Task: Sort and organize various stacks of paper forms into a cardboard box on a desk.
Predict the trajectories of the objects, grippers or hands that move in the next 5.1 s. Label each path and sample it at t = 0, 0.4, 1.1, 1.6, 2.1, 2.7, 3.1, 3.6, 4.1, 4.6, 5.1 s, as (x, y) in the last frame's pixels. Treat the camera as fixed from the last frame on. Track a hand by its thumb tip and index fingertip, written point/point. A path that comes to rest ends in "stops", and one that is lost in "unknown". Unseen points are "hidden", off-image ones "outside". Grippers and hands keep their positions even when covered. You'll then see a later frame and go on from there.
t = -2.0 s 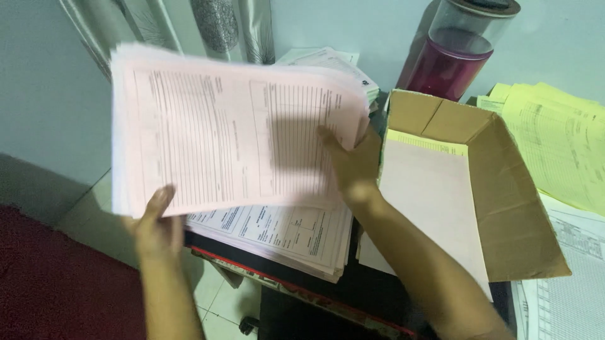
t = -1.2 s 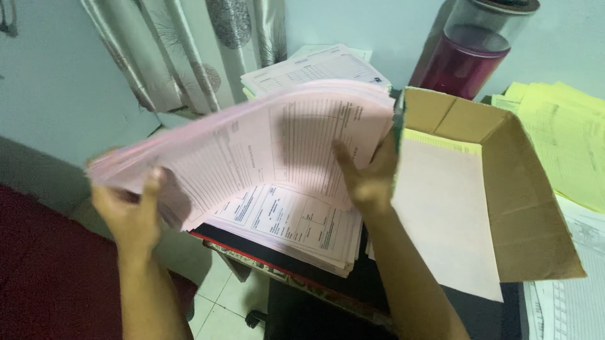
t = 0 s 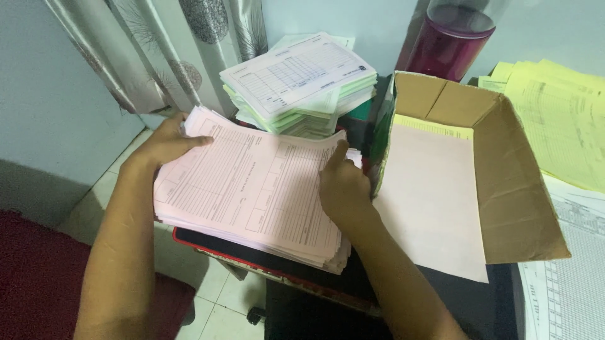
stack of pink forms: (251, 184) (260, 185) (309, 203) stops
stack of white grid forms: (572, 274) (572, 274) (572, 274) outside outside (599, 328) (593, 326) (604, 336) outside outside outside
left hand: (217, 141)/(200, 128) (209, 147)/(192, 119) outside/(472, 304) outside/(537, 301) (604, 298)/(529, 237) (574, 248)/(518, 194) (526, 228)/(488, 194) (547, 240)/(495, 210) outside/(543, 300) outside/(530, 306) (490, 320)/(498, 328)
right hand: (325, 175)/(345, 146) (324, 166)/(348, 145) outside outside outside outside outside outside outside outside outside

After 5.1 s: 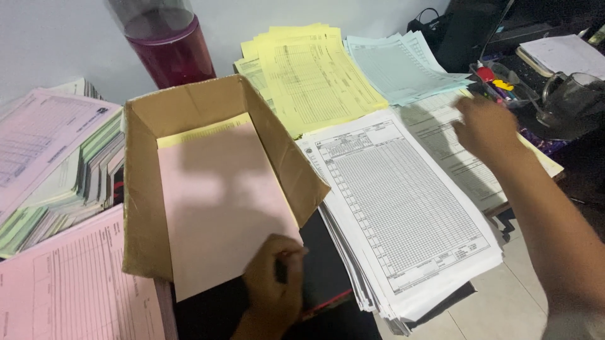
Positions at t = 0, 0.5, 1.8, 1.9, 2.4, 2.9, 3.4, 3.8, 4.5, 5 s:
pink form with blue print: (225, 206) (225, 206) (225, 206) (225, 206) (225, 206) (225, 206) (225, 206) (207, 214) (158, 218) (93, 222)
left hand: (293, 252)/(303, 253) (276, 271)/(282, 274) (250, 112)/(253, 108) (264, 112)/(260, 103) (297, 80)/(261, 74) (202, 135)/(219, 127) outside/(80, 262) outside/(75, 330) (169, 206)/(120, 116) outside
right hand: (454, 125)/(456, 104) (415, 110)/(417, 86) (351, 91)/(358, 81) (346, 93)/(350, 76) (348, 92)/(349, 75) (344, 105)/(341, 86) (247, 232)/(230, 172) (279, 240)/(267, 249) unknown

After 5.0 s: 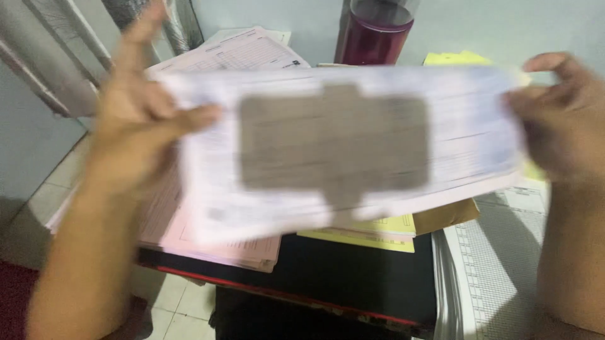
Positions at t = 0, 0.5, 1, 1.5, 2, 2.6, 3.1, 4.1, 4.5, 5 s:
pink form with blue print: (345, 146) (175, 182) (188, 174) (193, 182) (198, 172) stops
yellow lined form: (378, 225) (378, 225) (378, 225) (365, 156) (390, 155) (501, 113) (519, 119) (515, 116) (505, 111) (517, 110)
left hand: (218, 113)/(157, 6) (110, 145)/(117, 113) (125, 150)/(130, 130) (150, 170)/(87, 117) (322, 145)/(324, 100) (400, 88)/(387, 123) (400, 99)/(392, 114) (386, 149)/(367, 139) (362, 159)/(358, 134) (349, 150)/(352, 133)
right hand: (508, 100)/(528, 69) (352, 199)/(355, 168) (359, 228)/(357, 202) (379, 217)/(356, 208) (398, 203)/(378, 210) (583, 100)/(566, 89) (586, 113)/(575, 91) (497, 151)/(503, 132) (474, 142)/(480, 131) (369, 257)/(368, 207)

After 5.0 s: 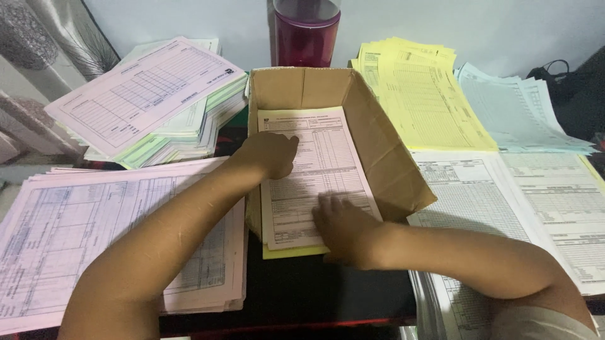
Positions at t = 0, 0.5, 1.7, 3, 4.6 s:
pink form with black print: (312, 178) (313, 186) (321, 248) hidden (124, 216)
light blue form: hidden hidden (294, 182) (294, 182) (459, 230)
left hand: (288, 160)/(289, 141) (305, 161)/(299, 139) (310, 103)/(282, 65) unknown
right hand: (327, 265)/(319, 213) (327, 240)/(333, 242) (339, 306)/(309, 309) (306, 245)/(293, 190) (595, 241)/(561, 229)

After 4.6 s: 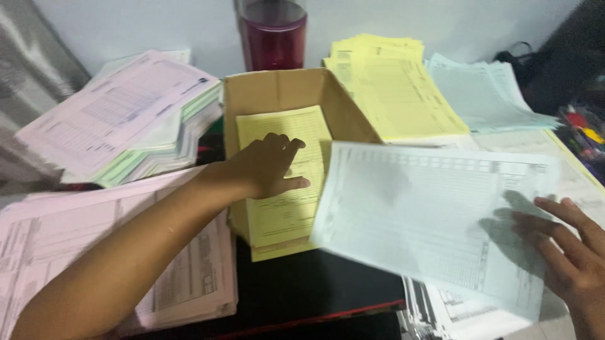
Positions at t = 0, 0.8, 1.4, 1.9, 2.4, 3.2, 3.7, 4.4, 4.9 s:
light blue form: (430, 222) (555, 59) (484, 80) (466, 66) stops
yellow form with black bar: (288, 184) (288, 184) (288, 184) (288, 184) (305, 179) (345, 156) (395, 82) stops
left hand: (307, 184)/(301, 146) (312, 174)/(306, 154) (311, 173)/(305, 155) (284, 133)/(271, 122) (297, 127)/(280, 114) (270, 88)/(260, 91) (280, 93)/(267, 99) (289, 106)/(278, 98) (292, 106)/(282, 99)
right hand: (555, 218)/(525, 209) (555, 104)/(543, 92) (506, 110)/(506, 103) (329, 230)/(339, 205) (332, 236)/(313, 224) (379, 159)/(373, 161) (445, 96)/(436, 81) (366, 125)/(375, 97) (326, 215)/(316, 206)

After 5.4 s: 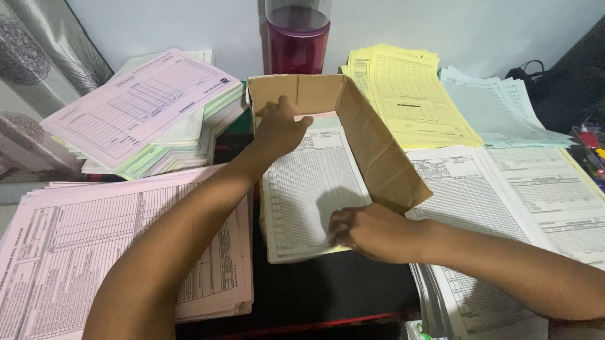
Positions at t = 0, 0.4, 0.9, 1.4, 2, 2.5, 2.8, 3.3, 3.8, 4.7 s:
white grid form: (314, 192) (371, 208) (495, 230) (493, 222) stops
light blue form: (324, 123) (324, 123) (324, 123) (324, 123) (320, 182) (319, 184) (322, 180) (391, 116) (524, 100) (498, 105)
yellow form with black bar: hidden hidden hidden hidden hidden (310, 243) (323, 226) (319, 196) stops
left hand: (311, 119)/(294, 111) (311, 114)/(290, 110) (313, 120)/(294, 113) (317, 127)/(300, 119) (314, 126)/(297, 115) (311, 126)/(294, 113) (313, 127)/(298, 116) (321, 92)/(322, 111) (316, 120)/(306, 117) (316, 134)/(312, 124)
right hand: (340, 244)/(338, 244) (431, 263)/(425, 249) (561, 297)/(538, 272) (528, 274)/(521, 245) (336, 240)/(331, 216) (344, 242)/(357, 237) (351, 228)/(380, 228) (444, 89)/(446, 104) (550, 136)/(565, 133) (355, 209)/(356, 153)

